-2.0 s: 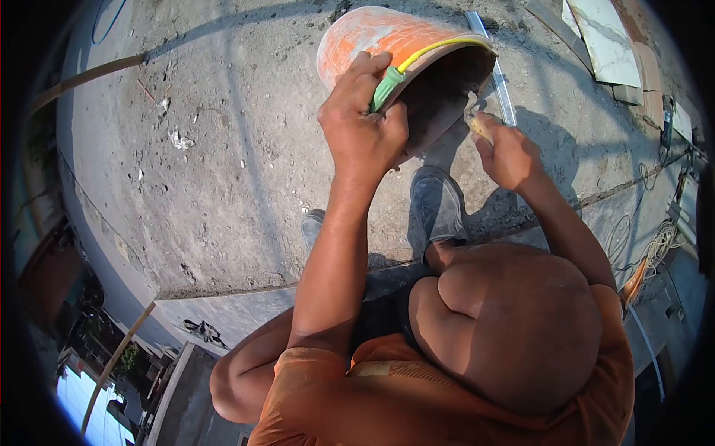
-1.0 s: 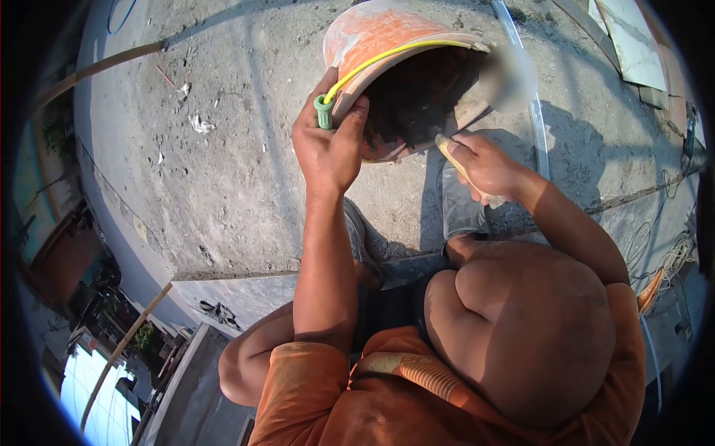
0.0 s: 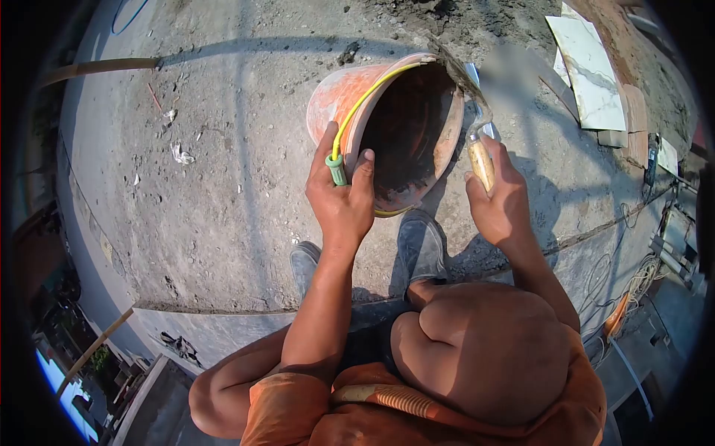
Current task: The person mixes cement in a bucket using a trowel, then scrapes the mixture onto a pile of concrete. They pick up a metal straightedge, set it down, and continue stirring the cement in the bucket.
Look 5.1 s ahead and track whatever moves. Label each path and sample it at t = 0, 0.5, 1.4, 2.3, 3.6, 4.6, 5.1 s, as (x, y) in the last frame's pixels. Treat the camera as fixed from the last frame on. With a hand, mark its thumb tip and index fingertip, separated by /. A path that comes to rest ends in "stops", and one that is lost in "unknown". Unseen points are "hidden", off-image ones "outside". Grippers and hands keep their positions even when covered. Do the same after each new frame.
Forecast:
orange bucket with yellow handle: (389, 132) (392, 134) (390, 114) (390, 129) (388, 123) (378, 112) (367, 119)
wooden-handled trowel: (476, 106) (485, 80) (415, 190) (487, 115) (487, 34) (526, 80) (474, 47)
left hand: (363, 156)/(343, 134) (363, 175)/(341, 134) (369, 154)/(340, 121) (375, 176)/(355, 138) (361, 156)/(332, 123) (332, 101)/(326, 92) (310, 134)/(306, 130)
right hand: (474, 176)/(484, 139) (480, 133)/(488, 101) (442, 177)/(423, 195) (491, 173)/(495, 138) (487, 68)/(486, 71) (552, 135)/(547, 96) (473, 94)/(487, 71)

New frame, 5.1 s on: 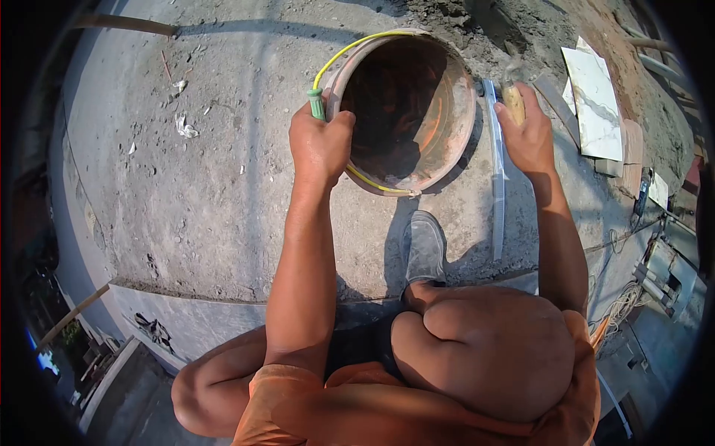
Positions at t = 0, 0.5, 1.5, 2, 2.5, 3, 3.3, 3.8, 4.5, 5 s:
orange bucket with yellow handle: (402, 111) (415, 102) (417, 108) (429, 113) (424, 117) (422, 120) (398, 110) (418, 105) (414, 103) (391, 105)
wooden-handled trowel: (508, 65) (436, 98) (439, 100) (450, 96) (444, 96) (425, 94) (418, 119) (398, 119) (417, 92) (394, 104)
left hand: (344, 116)/(339, 112) (366, 107)/(356, 102) (363, 100)/(355, 93) (381, 97)/(371, 88) (374, 103)/(367, 88) (371, 104)/(365, 89) (338, 96)/(336, 88) (363, 81)/(358, 75) (352, 80)/(348, 74) (324, 92)/(324, 83)
right hand: (501, 105)/(515, 87) (438, 122)/(442, 111) (454, 132)/(450, 125) (462, 138)/(456, 116) (455, 143)/(446, 116) (444, 142)/(429, 109) (454, 159)/(434, 134) (420, 155)/(412, 129) (440, 137)/(424, 109) (428, 136)/(409, 118)

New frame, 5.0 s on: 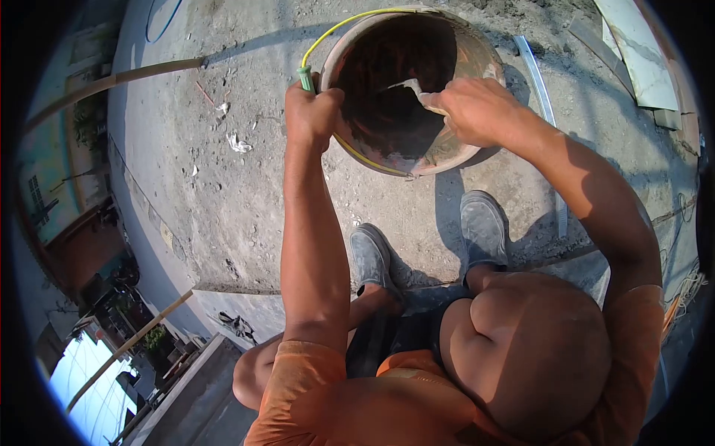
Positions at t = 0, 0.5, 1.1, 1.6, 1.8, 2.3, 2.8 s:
orange bucket with yellow handle: (411, 89) (420, 83) (431, 87) (438, 94) (446, 90) (446, 99) (443, 98)
wooden-handled trowel: (413, 87) (427, 93) (444, 73) (454, 91) (455, 114) (450, 75) (452, 66)
left hand: (339, 94)/(338, 84) (347, 89)/(346, 82) (361, 83)/(357, 78) (368, 89)/(363, 85) (377, 87)/(371, 79) (380, 99)/(372, 82) (377, 96)/(371, 90)
right hand: (457, 114)/(434, 98) (464, 116)/(438, 92) (476, 116)/(454, 86) (483, 130)/(465, 102) (484, 144)/(464, 118) (475, 124)/(457, 95) (477, 130)/(457, 100)

